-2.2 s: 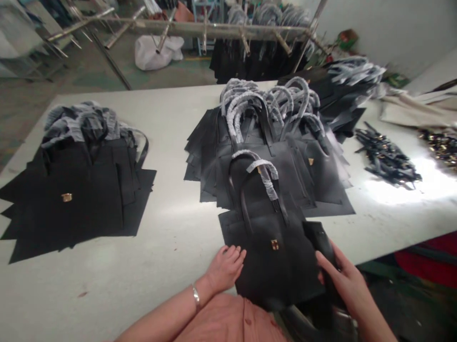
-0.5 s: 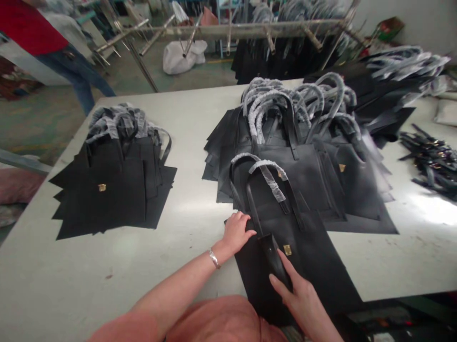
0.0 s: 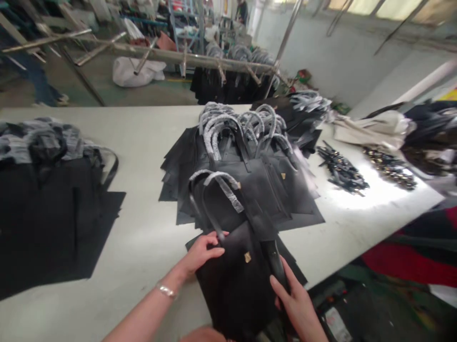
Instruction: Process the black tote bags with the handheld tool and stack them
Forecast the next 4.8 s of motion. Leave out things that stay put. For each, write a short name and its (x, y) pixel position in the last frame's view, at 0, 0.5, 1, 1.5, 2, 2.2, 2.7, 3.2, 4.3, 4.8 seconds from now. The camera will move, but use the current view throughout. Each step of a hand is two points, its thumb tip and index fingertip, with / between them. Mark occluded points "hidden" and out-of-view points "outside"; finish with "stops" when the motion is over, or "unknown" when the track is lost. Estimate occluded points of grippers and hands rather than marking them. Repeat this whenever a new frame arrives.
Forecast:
black handheld trimmer: (276, 266) (307, 277) (307, 280) (290, 274) (290, 257) (269, 258) (247, 250) (243, 237) hidden (278, 265)
black tote bag panel with gold clasp: (239, 280) (243, 279) (246, 277) (241, 272) (240, 269) (236, 268) (233, 273) (231, 269) (221, 259) (97, 245)
right hand: (271, 274)/(279, 258) (308, 285)/(312, 269) (306, 285)/(310, 272) (285, 269)/(285, 257) (283, 256)/(288, 244) (266, 262)/(269, 247) (241, 247)/(243, 236) (238, 239)/(245, 226) unknown

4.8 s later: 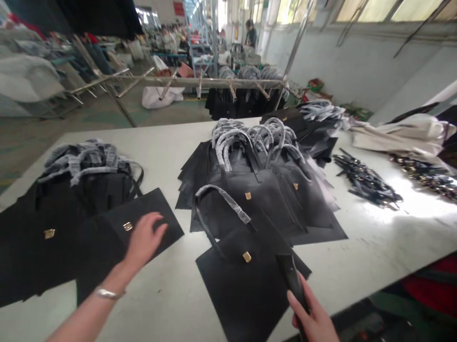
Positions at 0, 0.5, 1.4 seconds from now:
black handheld trimmer: (293, 283) (293, 280) (271, 252)
left hand: (164, 225)/(161, 222) (248, 224)/(244, 216) (250, 225)/(251, 228)
right hand: (289, 290)/(296, 275) (290, 289)/(298, 275) (269, 256)/(272, 240)

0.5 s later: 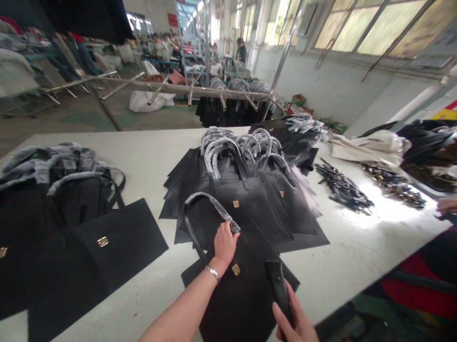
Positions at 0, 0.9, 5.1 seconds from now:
black handheld trimmer: (279, 290) (257, 261) hidden
black tote bag panel with gold clasp: (239, 290) (242, 291) (269, 299)
left hand: (236, 233)/(232, 225) (237, 233)/(239, 237) (235, 244)/(244, 247)
right hand: (276, 300)/(284, 284) (255, 265)/(259, 248) unknown

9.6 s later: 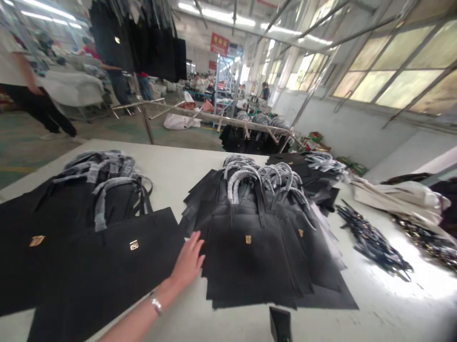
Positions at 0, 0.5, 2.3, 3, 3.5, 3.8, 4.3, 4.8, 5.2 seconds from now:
black tote bag panel with gold clasp: (248, 256) (246, 268) (239, 291) (237, 291) (237, 289) stops
left hand: (199, 252)/(201, 241) (263, 294)/(269, 275) (290, 341)/(284, 338) (285, 306)/(289, 313) (279, 318)/(286, 317) (279, 317)/(285, 316) (289, 326)/(285, 331) (293, 315)/(292, 321) (284, 301)/(289, 300)

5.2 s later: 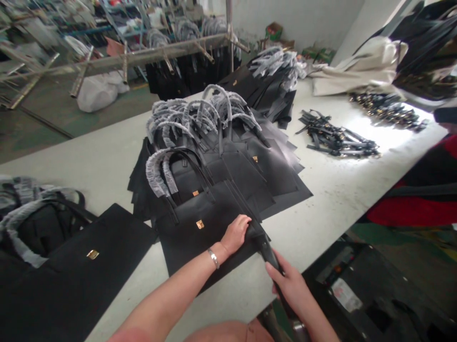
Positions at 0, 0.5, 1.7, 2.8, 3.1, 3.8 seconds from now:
black handheld trimmer: (270, 256) (278, 243) (249, 228) (275, 237) (289, 240) (280, 230)
black tote bag panel with gold clasp: (205, 237) (205, 235) (210, 272) (216, 270) (244, 269) (247, 268)
left hand: (246, 224)/(252, 221) (249, 229)/(255, 216) (244, 249)/(243, 230) (222, 232)/(214, 224) (251, 225)/(248, 217) (249, 258)/(248, 240)
right hand: (267, 261)/(268, 249) (268, 236)/(269, 229) (241, 224)/(243, 218) (269, 240)/(277, 228) (282, 242)/(289, 232) (271, 231)/(275, 226)

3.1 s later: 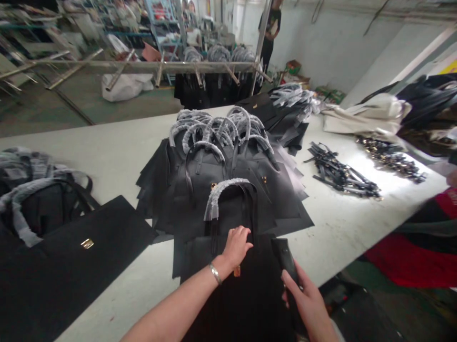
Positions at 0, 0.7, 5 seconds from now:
black handheld trimmer: (288, 268) (279, 255) (222, 255)
left hand: (250, 244)/(249, 236) (243, 279)/(245, 259) unknown
right hand: (282, 269)/(288, 259) (271, 254)/(274, 249) (222, 258)/(226, 244)

